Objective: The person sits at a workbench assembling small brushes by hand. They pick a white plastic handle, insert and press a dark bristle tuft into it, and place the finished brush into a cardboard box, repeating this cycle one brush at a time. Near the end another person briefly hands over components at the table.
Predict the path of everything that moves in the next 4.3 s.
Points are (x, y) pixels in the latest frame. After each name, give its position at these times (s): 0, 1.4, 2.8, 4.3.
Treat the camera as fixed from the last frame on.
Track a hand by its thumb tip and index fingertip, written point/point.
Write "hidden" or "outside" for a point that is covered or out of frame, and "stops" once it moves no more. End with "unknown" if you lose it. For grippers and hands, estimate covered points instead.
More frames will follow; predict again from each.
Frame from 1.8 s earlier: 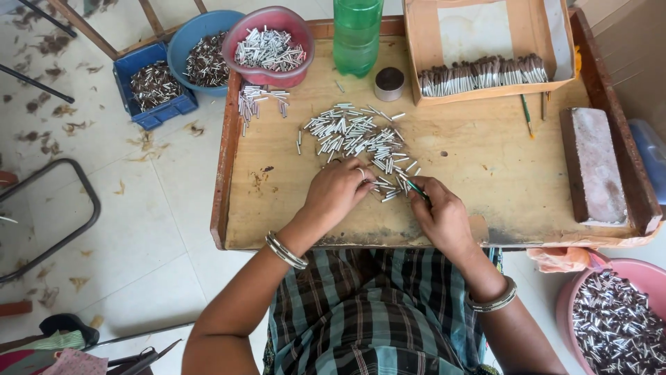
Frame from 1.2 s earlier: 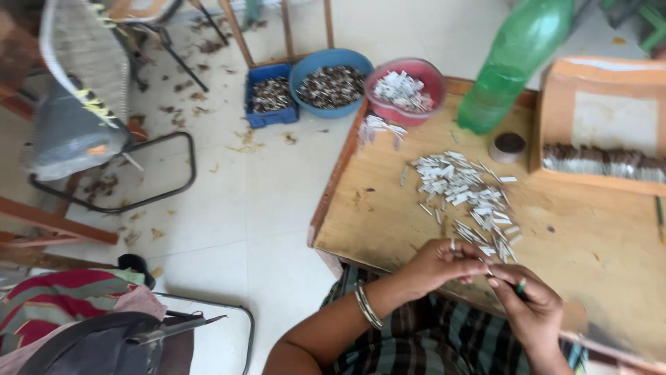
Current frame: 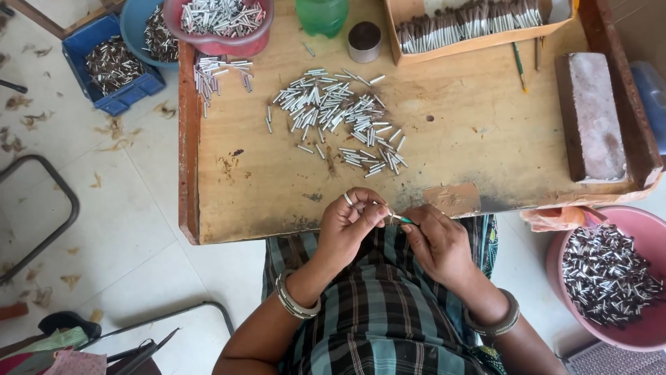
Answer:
thin green stick tool: (405, 220) (438, 244) (403, 215) (438, 238)
white tube with dark bristle tuft: (384, 210) (409, 239) (472, 157) (472, 157)
white tube with dark bristle tuft: hidden hidden (374, 205) (411, 229)
left hand: (380, 210)/(381, 204) (401, 239)/(404, 235) (372, 210)/(370, 202) (410, 234)/(398, 229)
right hand: (406, 226)/(407, 218) (414, 245)/(418, 247) (388, 214)/(386, 205) (411, 244)/(412, 235)

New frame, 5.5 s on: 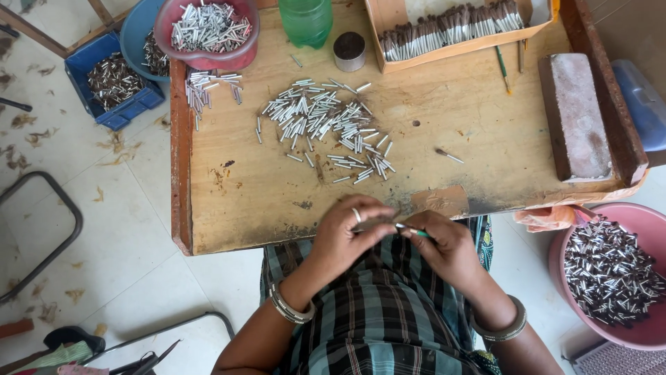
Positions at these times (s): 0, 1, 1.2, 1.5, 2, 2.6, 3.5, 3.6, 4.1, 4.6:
thin green stick tool: (418, 232) (390, 223) (390, 226) (397, 235) (421, 244) (408, 240) (394, 222) (392, 220) (392, 225) (422, 238)
white tube with dark bristle tuft: (401, 224) (439, 164) stops
white tube with dark bristle tuft: hidden (365, 210) (367, 215) (373, 225) (386, 239) (390, 236) (440, 161) stops
white tube with dark bristle tuft: hidden hidden hidden hidden hidden hidden hidden (359, 205) (371, 211) (391, 233)
left hand: (385, 223)/(383, 210) (365, 216)/(364, 210) (367, 219)/(367, 213) (378, 229)/(369, 225) (377, 238)/(380, 235) (387, 237)/(387, 224) (362, 213)/(357, 209) (361, 210)/(354, 205) (370, 216)/(371, 210) (391, 238)/(384, 231)
right hand: (406, 238)/(406, 229) (391, 232)/(392, 223) (391, 233)/(392, 225) (394, 243)/(396, 236) (398, 249)/(403, 248) (396, 246)/(397, 237) (382, 227)/(386, 215) (388, 228)/(392, 218) (394, 231)/(396, 223) (398, 245)/(398, 238)

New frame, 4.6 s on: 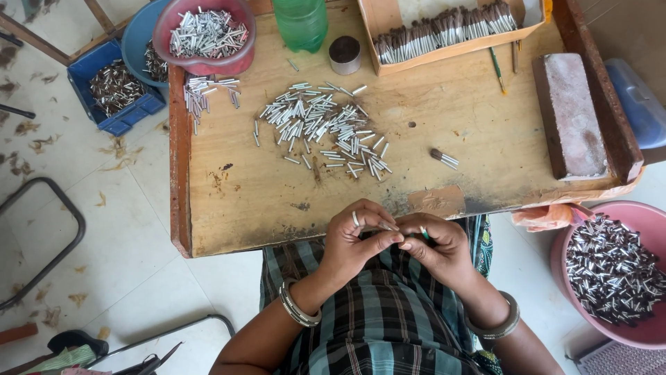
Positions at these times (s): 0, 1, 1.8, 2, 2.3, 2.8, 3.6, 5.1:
thin green stick tool: (426, 234) (416, 224) (398, 220) (393, 224) (393, 224) (428, 238) (421, 223) (392, 229)
white tube with dark bristle tuft: (392, 229) (391, 220) (439, 161) stops
white tube with dark bristle tuft: hidden hidden (359, 214) (363, 211) (367, 214) (390, 233) (400, 215) (434, 167)
left hand: (393, 234)/(386, 228) (356, 205)/(355, 197) (359, 212)/(352, 207) (364, 211)/(365, 206) (374, 218)/(371, 213) (390, 238)/(391, 229) (375, 210)/(374, 196) (375, 225)/(375, 220)
right hand: (401, 242)/(401, 235) (404, 224)/(408, 218) (392, 225)/(395, 213) (391, 230)/(395, 219) (391, 232)/(394, 222) (402, 244)/(402, 239) (408, 228)/(410, 220) (394, 236)/(395, 226)

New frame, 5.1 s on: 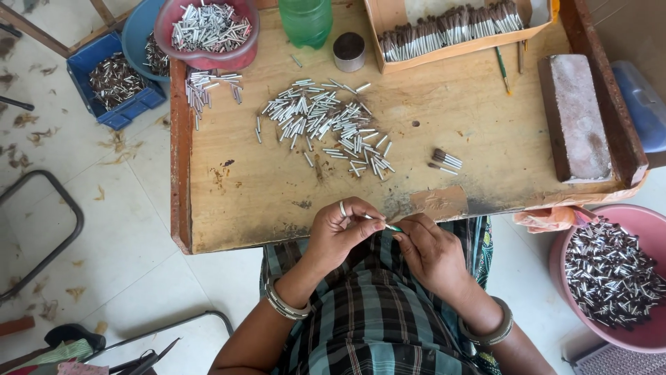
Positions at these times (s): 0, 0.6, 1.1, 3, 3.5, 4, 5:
thin green stick tool: (396, 229) (427, 239) (421, 242) hidden hidden hidden (434, 242)
white tube with dark bristle tuft: (373, 219) (389, 234) (389, 240) hidden hidden hidden hidden
bunch of small white tubes: (367, 157) (367, 157) (367, 157) (367, 157) (360, 161) (341, 162) (339, 179)
left hand: (379, 224)/(380, 219) (391, 241)/(395, 225) (392, 248)/(391, 232) (330, 175)/(336, 163) (369, 161)/(355, 132) (351, 185)/(357, 170) (307, 161)/(301, 158)
right hand: (397, 236)/(399, 226) (403, 246)/(402, 243) (402, 248)/(405, 248) unknown

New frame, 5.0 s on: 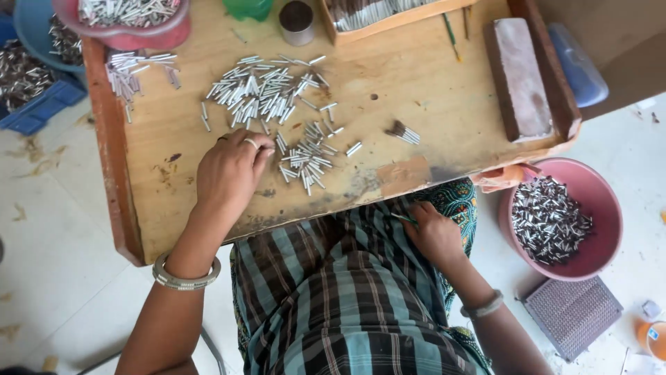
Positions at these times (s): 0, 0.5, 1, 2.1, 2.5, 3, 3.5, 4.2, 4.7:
thin green stick tool: (406, 219) (421, 217) (436, 215) (362, 215) (375, 224) (398, 230) (380, 239) (408, 150) (384, 184)
white tube with dark bristle tuft: hidden hidden hidden (339, 205) (343, 215) (364, 228) (355, 220) hidden hidden
left hand: (273, 149)/(266, 146) (271, 161)/(264, 153) (321, 205)/(310, 201) (340, 208)/(339, 202) (351, 220)/(341, 219) (354, 226)/(358, 226) (352, 222)/(352, 217) (351, 159)/(342, 162) (351, 180)/(351, 174)
right hand: (404, 221)/(409, 210) (430, 183)/(432, 178) (426, 214)/(434, 205) (363, 223)/(364, 210) (370, 233)/(367, 222) (373, 238)/(376, 233) (369, 247)/(376, 238) (401, 153)/(408, 145) (363, 186)/(358, 179)

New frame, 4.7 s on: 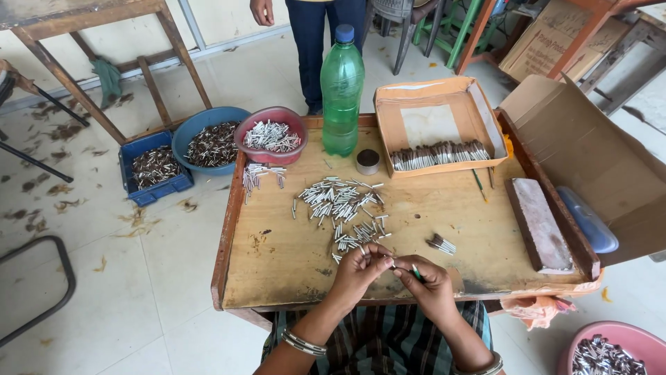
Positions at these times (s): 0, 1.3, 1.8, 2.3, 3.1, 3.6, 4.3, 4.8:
thin green stick tool: (417, 273) (402, 289) (423, 300) (435, 269) (408, 289) (406, 292) (424, 301) (418, 276)
white tube with dark bristle tuft: hidden (382, 276) (400, 291) (421, 259) hidden hidden hidden hidden
white tube with dark bristle tuft: hidden hidden hidden hidden (387, 276) (392, 283) (408, 294) (411, 271)
left hand: (389, 264)/(389, 260) (384, 278)/(385, 274) (397, 292)/(400, 288) (390, 264)/(385, 254) (385, 276)/(385, 272) (395, 286)/(392, 283) (401, 297)/(403, 289) (331, 264)/(329, 258)
right hand: (398, 272)/(395, 265) (403, 295)/(405, 288) (403, 305)/(405, 299) (427, 272)/(431, 269) (408, 296)/(410, 288) (406, 300)/(408, 293) (408, 303)/(407, 298) (411, 277)/(415, 264)

